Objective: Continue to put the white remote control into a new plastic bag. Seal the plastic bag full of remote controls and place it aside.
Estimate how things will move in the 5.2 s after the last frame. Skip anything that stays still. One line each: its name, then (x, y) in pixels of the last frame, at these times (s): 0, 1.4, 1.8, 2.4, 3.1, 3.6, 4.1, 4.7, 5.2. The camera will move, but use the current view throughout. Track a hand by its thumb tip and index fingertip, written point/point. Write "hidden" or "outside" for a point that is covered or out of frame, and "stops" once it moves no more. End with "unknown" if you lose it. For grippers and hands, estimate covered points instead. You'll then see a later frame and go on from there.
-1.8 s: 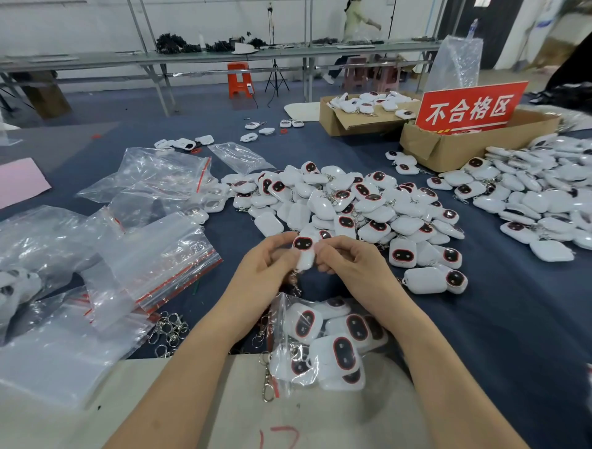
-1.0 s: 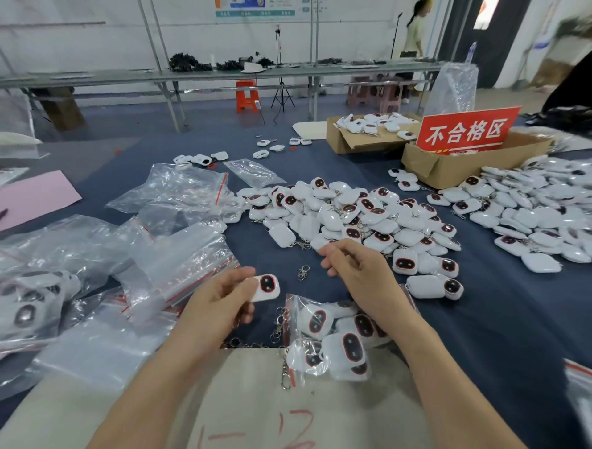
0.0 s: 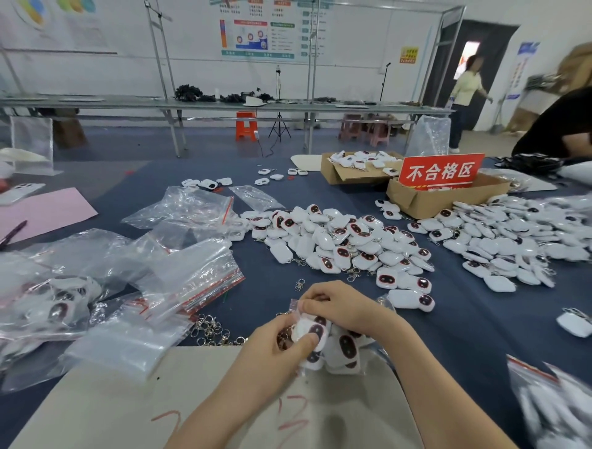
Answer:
white remote control with dark oval face: (310, 333) (307, 265) (298, 266) (282, 273) (264, 282) (265, 281) (266, 307) hidden hidden
clear zip bag filled with remotes: (333, 341) (316, 299) (304, 306) (299, 311) (284, 326) (282, 325) (283, 328) (293, 341) (293, 341)
left hand: (315, 334)/(316, 328) (297, 242)/(314, 242) (291, 243)/(307, 241) (275, 250)/(289, 248) (259, 261)/(272, 261) (259, 259)/(270, 259) (253, 267)/(258, 274) (320, 259)/(310, 259) (325, 266)/(324, 259)
right hand: (297, 305)/(296, 308) (340, 247)/(325, 241) (299, 335)/(298, 310) (310, 324)/(300, 313) (290, 340)/(293, 298) (288, 346)/(289, 303) (286, 312)/(291, 293) (350, 278)/(343, 272) (340, 268)/(341, 251)

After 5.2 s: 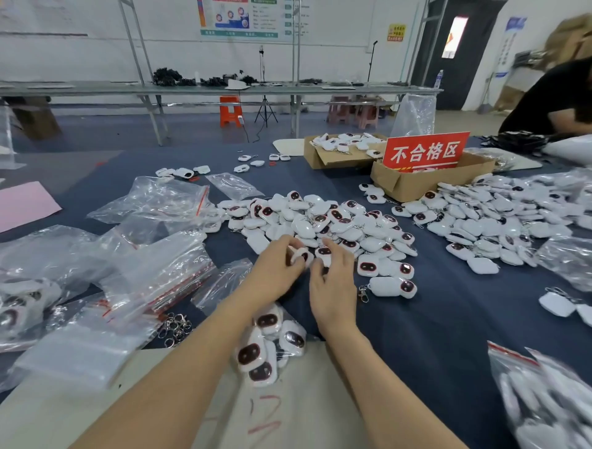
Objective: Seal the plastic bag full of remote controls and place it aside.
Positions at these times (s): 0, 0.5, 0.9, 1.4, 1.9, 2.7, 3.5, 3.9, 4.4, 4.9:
white remote control with dark oval face: (302, 257) (278, 264) (277, 266) (277, 267) (281, 267) (278, 266) (277, 267) (278, 266) (285, 264) (290, 263)
left hand: (302, 256)/(301, 249) (279, 261)/(284, 251) (278, 263)/(286, 253) (278, 265)/(286, 255) (280, 267)/(287, 253) (283, 273)/(287, 251) (279, 268)/(288, 253) (281, 267)/(286, 252) (281, 265)/(284, 254) (277, 257)/(289, 254)
right hand: (317, 258)/(319, 240) (289, 267)/(287, 264) (285, 267)/(283, 261) (286, 266)/(283, 262) (290, 264)/(286, 264) (288, 264)/(285, 260) (286, 267)/(281, 260) (286, 266)/(280, 256) (286, 270)/(275, 254) (288, 269)/(285, 254)

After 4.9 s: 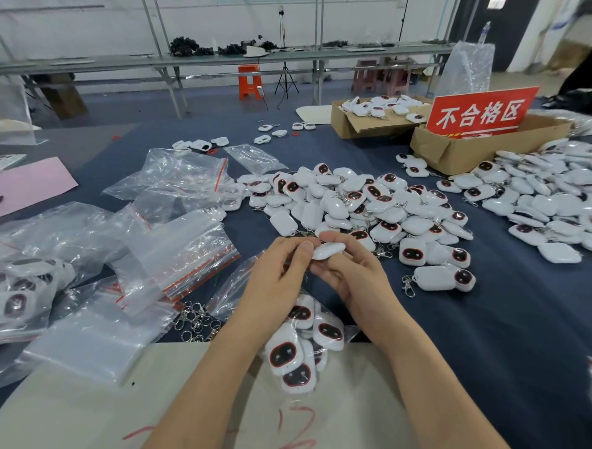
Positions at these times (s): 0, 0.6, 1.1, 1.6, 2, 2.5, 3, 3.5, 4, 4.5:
clear zip bag filled with remotes: (300, 338) (300, 338) (300, 338) (300, 338) (300, 338) (275, 324) (277, 334) (248, 322) (312, 419) (349, 313)
white remote control with dark oval face: (328, 251) (345, 245) (350, 250) (334, 241) (280, 221) (208, 271) (247, 291) (240, 279) (296, 313) (334, 314)
left hand: (307, 241)/(322, 237) (305, 247)/(320, 238) (304, 252)/(317, 245) (314, 248)/(321, 240) (280, 222)/(289, 230) (198, 274)/(203, 254) (231, 274)/(239, 279) (229, 231)/(242, 240) (194, 158)/(236, 168) (308, 244)/(325, 254)
right hand: (320, 254)/(317, 237) (344, 262)/(343, 224) (339, 254)/(351, 234) (329, 246)/(332, 229) (324, 241)/(311, 229) (270, 258)/(275, 278) (256, 254)/(252, 268) (259, 187)/(252, 196) (364, 153)/(341, 170) (396, 195)/(375, 201)

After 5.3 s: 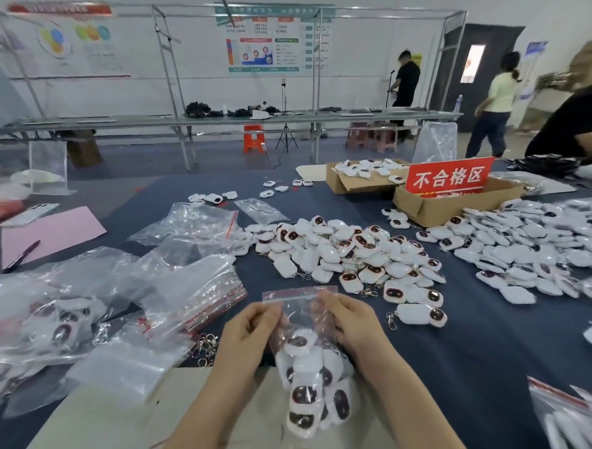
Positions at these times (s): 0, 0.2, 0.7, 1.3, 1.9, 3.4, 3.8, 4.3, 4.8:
clear zip bag filled with remotes: (310, 361) (309, 361) (309, 364) (309, 367) (309, 368) (310, 378) stops
white remote control with dark oval face: (301, 343) (300, 341) (300, 341) (300, 343) (297, 344) (292, 350) (290, 351) hidden hidden
left hand: (280, 309)/(285, 315) (272, 305)/(279, 310) (267, 304)/(273, 308) (275, 306)/(281, 314) (282, 313)/(287, 319) (292, 323)/(294, 323) (291, 322)/(293, 321) (294, 322)/(293, 317) (292, 317)/(294, 316)
right hand: (315, 296)/(307, 308) (318, 296)/(309, 308) (318, 295)/(310, 311) (316, 298)/(310, 313) (305, 305)/(300, 312) (298, 318)/(293, 320) (301, 312)/(296, 315) (299, 316)/(296, 316) (294, 321)/(288, 316)

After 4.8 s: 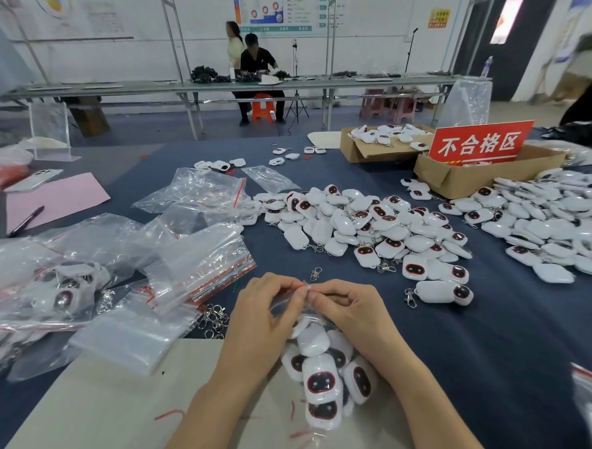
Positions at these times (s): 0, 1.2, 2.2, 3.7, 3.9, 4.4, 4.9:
clear zip bag filled with remotes: (324, 356) (323, 359) (320, 356) (331, 339) (312, 313) (100, 242) outside
left hand: (306, 290)/(307, 289) (305, 295)/(303, 293) (304, 296)/(305, 298) (280, 285)/(278, 272) (311, 309)/(312, 296) (83, 229)/(96, 238) (22, 237)/(19, 241)
right hand: (307, 294)/(301, 289) (306, 288)/(303, 289) (324, 277)/(321, 288) (346, 257)/(338, 263) (318, 221)/(313, 230) (203, 200)/(204, 162) (233, 237)/(231, 210)

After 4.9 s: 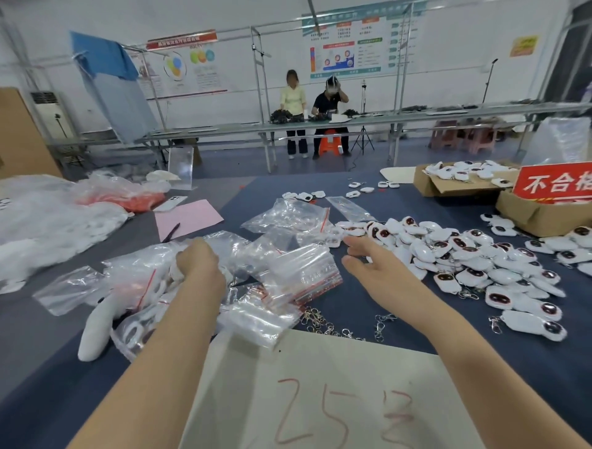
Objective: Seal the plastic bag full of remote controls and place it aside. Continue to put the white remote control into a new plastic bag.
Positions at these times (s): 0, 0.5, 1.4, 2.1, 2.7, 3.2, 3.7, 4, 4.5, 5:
clear zip bag filled with remotes: (166, 278) (184, 272) stops
empty clear zip bag with red strip: hidden hidden (287, 293) (407, 297) (385, 299) (406, 302) (418, 303) (423, 294) (405, 296) (428, 293)
left hand: (199, 243)/(202, 245) (312, 288)/(310, 278) (288, 254)/(286, 268) (385, 265)/(383, 288) (368, 279)/(380, 287) (382, 280)/(393, 286) (390, 306)/(398, 304) (401, 324)/(408, 324) (378, 301)/(385, 301) (421, 322)/(419, 305)
right hand: (344, 253)/(340, 233) (392, 318)/(381, 305) (401, 318)/(381, 307) (467, 280)/(438, 278) (421, 297)/(422, 286) (438, 289)/(427, 300) (473, 291)/(466, 292) (393, 308)/(399, 289) (422, 303)/(422, 290) (458, 288)/(454, 277)

